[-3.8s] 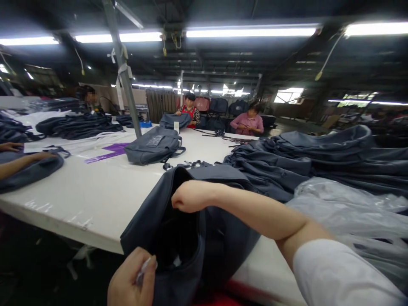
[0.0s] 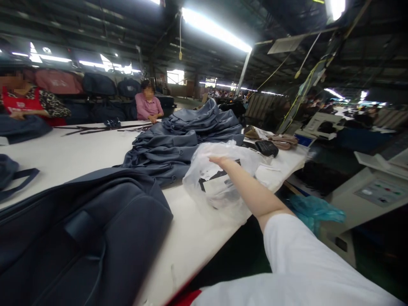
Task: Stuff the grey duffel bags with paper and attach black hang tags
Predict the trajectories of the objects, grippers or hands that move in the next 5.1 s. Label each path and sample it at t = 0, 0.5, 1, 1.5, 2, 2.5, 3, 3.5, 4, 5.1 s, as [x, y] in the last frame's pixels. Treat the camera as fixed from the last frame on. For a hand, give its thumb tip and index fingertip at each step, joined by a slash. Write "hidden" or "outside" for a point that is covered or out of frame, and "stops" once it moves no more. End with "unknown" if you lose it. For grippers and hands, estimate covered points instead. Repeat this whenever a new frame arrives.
black and pale hang tags: hidden hidden [164, 249] [126, 297] outside outside [142, 287] outside outside hidden
crumpled white tissue: hidden hidden [116, 293] outside outside outside outside outside outside hidden

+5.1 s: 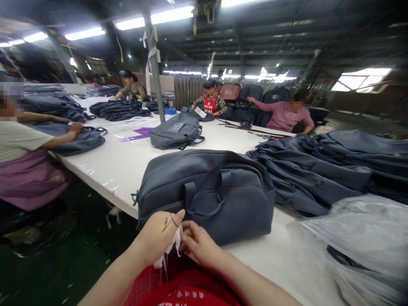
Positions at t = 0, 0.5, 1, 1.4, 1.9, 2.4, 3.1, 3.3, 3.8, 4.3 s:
grey duffel bag: [205, 196] [209, 210] [212, 206] [212, 204] [214, 209] [212, 205] [212, 201] [214, 204] [219, 207] [212, 205]
black and pale hang tags: [170, 255] [171, 237] [175, 224] [179, 227] [183, 202] [179, 202] [183, 202] [189, 203] [201, 204] [200, 211]
crumpled white tissue: [172, 242] [164, 216] [172, 214] [173, 205] [175, 193] [178, 186] [177, 188] [178, 190] [175, 198] [177, 222]
left hand: [182, 210]/[178, 240] [181, 179]/[182, 205] [183, 187]/[182, 195] [178, 196]/[185, 183] [185, 167]/[187, 175] [184, 165]/[186, 174] [180, 168]/[180, 176] [183, 168]/[183, 175] [181, 176]/[182, 185] [195, 188]/[194, 197]
right hand: [183, 236]/[181, 231] [203, 166]/[191, 167] [175, 185]/[173, 184] [189, 166]/[190, 173] [202, 166]/[206, 175] [223, 189]/[208, 189] [184, 255]/[182, 219] [181, 260]/[180, 218] [187, 234]/[180, 214] [200, 235]/[191, 227]

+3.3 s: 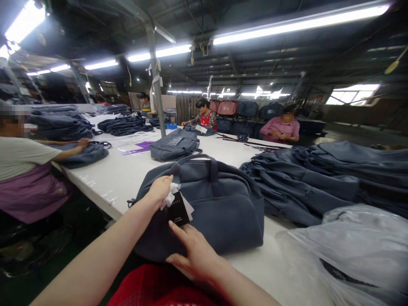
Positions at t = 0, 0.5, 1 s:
black and pale hang tags: [179, 209] [189, 209] [188, 216]
crumpled white tissue: [170, 196] [166, 204] [166, 226]
left hand: [175, 176]/[175, 183] [173, 184]/[172, 191] [183, 194]/[183, 203]
right hand: [167, 263]/[169, 223] [176, 239]/[169, 219] [188, 240]/[180, 232]

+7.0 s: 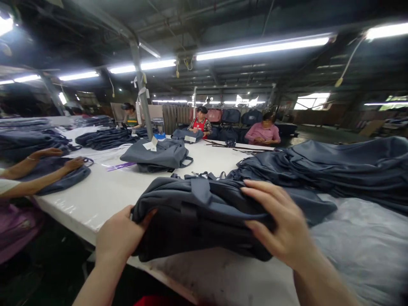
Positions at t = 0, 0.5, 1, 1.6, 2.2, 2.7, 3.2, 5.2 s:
grey duffel bag: [207, 217] [199, 213] [203, 217] [199, 217] [204, 209] [193, 209] [192, 211] hidden
crumpled white tissue: [152, 191] [179, 180] hidden hidden [150, 173] [124, 217] [188, 162] hidden
left hand: [152, 207]/[138, 216] [200, 201]/[201, 187] [222, 181]/[224, 182] [219, 171]/[214, 173] [158, 172]/[161, 168] [86, 208]/[119, 198] [151, 175]/[150, 176] unknown
right hand: [251, 206]/[248, 184] [232, 153]/[235, 151] [229, 197]/[230, 194] [225, 196]/[228, 193] [231, 190]/[234, 190] [183, 214]/[180, 184] [195, 165]/[197, 167] [200, 253]/[199, 257]

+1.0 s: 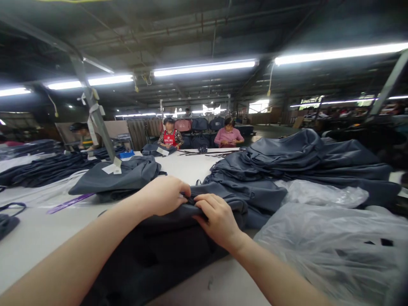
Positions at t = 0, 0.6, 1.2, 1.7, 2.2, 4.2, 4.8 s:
grey duffel bag: [166, 247] [162, 247] [169, 235] [149, 244] [159, 240] hidden hidden
crumpled white tissue: hidden hidden [98, 209] [52, 288] [148, 184] hidden hidden
left hand: [184, 198]/[187, 198] [180, 187]/[177, 191] [109, 204]/[114, 198] outside/[45, 259] [103, 209]/[104, 210] unknown
right hand: [193, 214]/[194, 210] [190, 213]/[193, 208] [196, 205]/[199, 203] [137, 254]/[132, 217] [157, 186]/[159, 187] [166, 295]/[166, 300] [195, 183]/[196, 185]

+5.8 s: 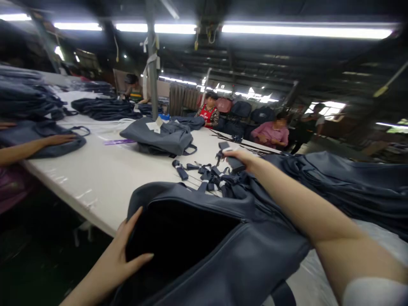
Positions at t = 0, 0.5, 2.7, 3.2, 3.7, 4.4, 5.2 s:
grey duffel bag: [210, 251] [199, 255] [190, 253] [191, 262] [195, 298] [213, 274] [285, 250]
left hand: [147, 247]/[138, 210] [148, 244]/[150, 213] [101, 256]/[107, 257] [97, 260]/[97, 244] [145, 241]/[151, 216] [197, 208]/[197, 179] [268, 226]/[265, 221]

